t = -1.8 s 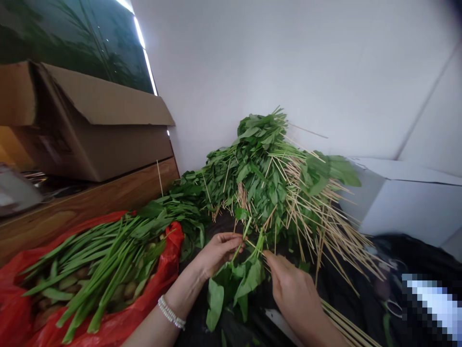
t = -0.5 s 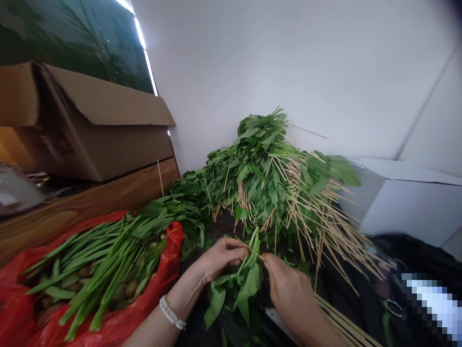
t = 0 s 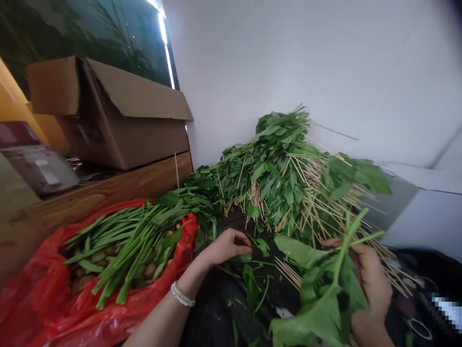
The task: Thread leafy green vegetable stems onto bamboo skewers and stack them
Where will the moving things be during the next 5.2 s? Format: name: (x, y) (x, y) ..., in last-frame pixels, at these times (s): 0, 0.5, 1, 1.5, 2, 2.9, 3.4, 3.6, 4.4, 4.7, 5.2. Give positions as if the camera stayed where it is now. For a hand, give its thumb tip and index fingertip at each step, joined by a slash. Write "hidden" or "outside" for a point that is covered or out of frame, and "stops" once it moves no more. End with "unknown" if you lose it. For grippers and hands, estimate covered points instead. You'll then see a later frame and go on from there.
bamboo skewer threaded with leafy greens: (328, 284) (290, 274) (260, 267) (261, 266) (258, 268) (254, 273) (254, 271) stops
left hand: (256, 251)/(254, 251) (254, 247)/(256, 245) (259, 237)/(259, 235) (261, 242)/(259, 238) (262, 244)/(260, 242) (247, 218)/(250, 219) (254, 216)/(257, 217) (248, 213)/(249, 211) (257, 243)/(254, 240) stops

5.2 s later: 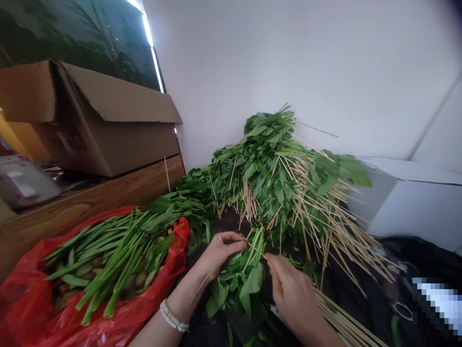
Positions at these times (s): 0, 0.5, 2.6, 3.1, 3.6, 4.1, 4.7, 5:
bamboo skewer threaded with leafy greens: (247, 269) (247, 269) (321, 280) (246, 269) (245, 270) (248, 272) (290, 280) (277, 285)
left hand: (248, 244)/(245, 242) (248, 246)/(246, 243) (240, 235)/(242, 227) (248, 247)/(247, 241) (249, 246)/(249, 245) (246, 242)/(250, 245) (248, 260)/(249, 257) (248, 277)/(247, 270)
right hand: (277, 267)/(264, 259) (278, 268)/(264, 259) (327, 253)/(315, 249) (275, 264)/(264, 261) (275, 267)/(263, 262) (277, 264)/(267, 265) (311, 255)/(311, 270) (297, 262)/(301, 283)

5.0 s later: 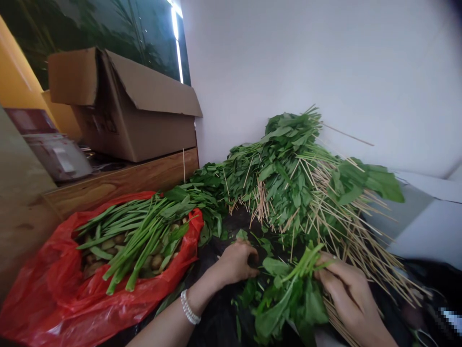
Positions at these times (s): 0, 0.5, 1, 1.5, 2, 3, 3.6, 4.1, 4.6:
bamboo skewer threaded with leafy greens: (295, 287) (269, 271) (266, 269) (264, 270) (264, 269) (264, 268) (265, 269) (264, 269) (246, 230)
small green leaf sprig: (250, 287) (253, 251) (255, 255) hidden hidden hidden hidden hidden hidden
left hand: (258, 275)/(257, 267) (260, 239)/(257, 238) (264, 243)/(263, 241) (267, 248)/(264, 247) (266, 245)/(262, 247) (266, 245)/(263, 248) (270, 246)/(268, 249) (273, 249)/(269, 258) (229, 209)/(244, 217)
right hand: (319, 268)/(320, 289) (291, 263)/(286, 273) (286, 262)/(279, 269) (285, 264)/(281, 277) (285, 264)/(281, 276) (285, 264)/(280, 277) (286, 264)/(281, 277) (283, 263)/(278, 274) (310, 258)/(298, 255)

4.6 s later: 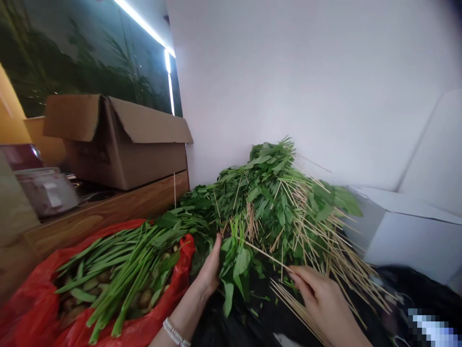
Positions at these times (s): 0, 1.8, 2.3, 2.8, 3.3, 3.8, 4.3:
long leafy green stalk: hidden (137, 286) (137, 286) (150, 261) (207, 219) (270, 267) (233, 254)
left hand: (221, 234)/(236, 240) (107, 309)/(110, 287) (124, 293)/(123, 267) (118, 274)/(122, 249) (109, 265)/(115, 249) (120, 265)/(117, 243) (255, 271)/(260, 275)

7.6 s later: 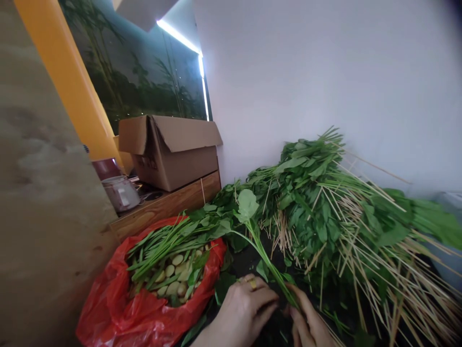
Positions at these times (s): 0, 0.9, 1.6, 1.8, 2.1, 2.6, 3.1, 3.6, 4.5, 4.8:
long leafy green stalk: hidden (268, 262) (270, 273) (271, 259) (278, 273) (274, 275) (275, 276) (285, 273) (272, 271) (273, 277)
left hand: (279, 308)/(287, 309) (267, 277)/(278, 273) (263, 278)/(262, 281) (231, 237)/(237, 243) (219, 233)/(226, 228) (254, 257)/(258, 248) (255, 260)/(251, 261) (230, 209)/(236, 214) (256, 255)/(258, 254) (252, 247)/(254, 249)

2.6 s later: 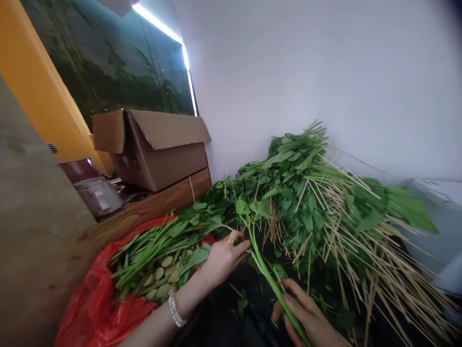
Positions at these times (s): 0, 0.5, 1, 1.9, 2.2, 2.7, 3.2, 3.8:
long leafy green stalk: (264, 268) (266, 268) (275, 265) (263, 264) (263, 270) (262, 261) (266, 262) (284, 260)
left hand: (245, 252)/(249, 244) (246, 255)/(243, 257) (219, 206)/(225, 211) (247, 250)/(249, 249) (243, 243)/(245, 244) (237, 235)/(240, 228) (246, 251)/(251, 250) (224, 197)/(228, 200)
right hand: (282, 291)/(273, 290) (283, 289)/(274, 289) (292, 285)/(283, 282) (286, 293)/(281, 286) (284, 294)/(278, 288) (290, 296)/(283, 281) (293, 294)/(285, 279) (300, 287)/(291, 275)

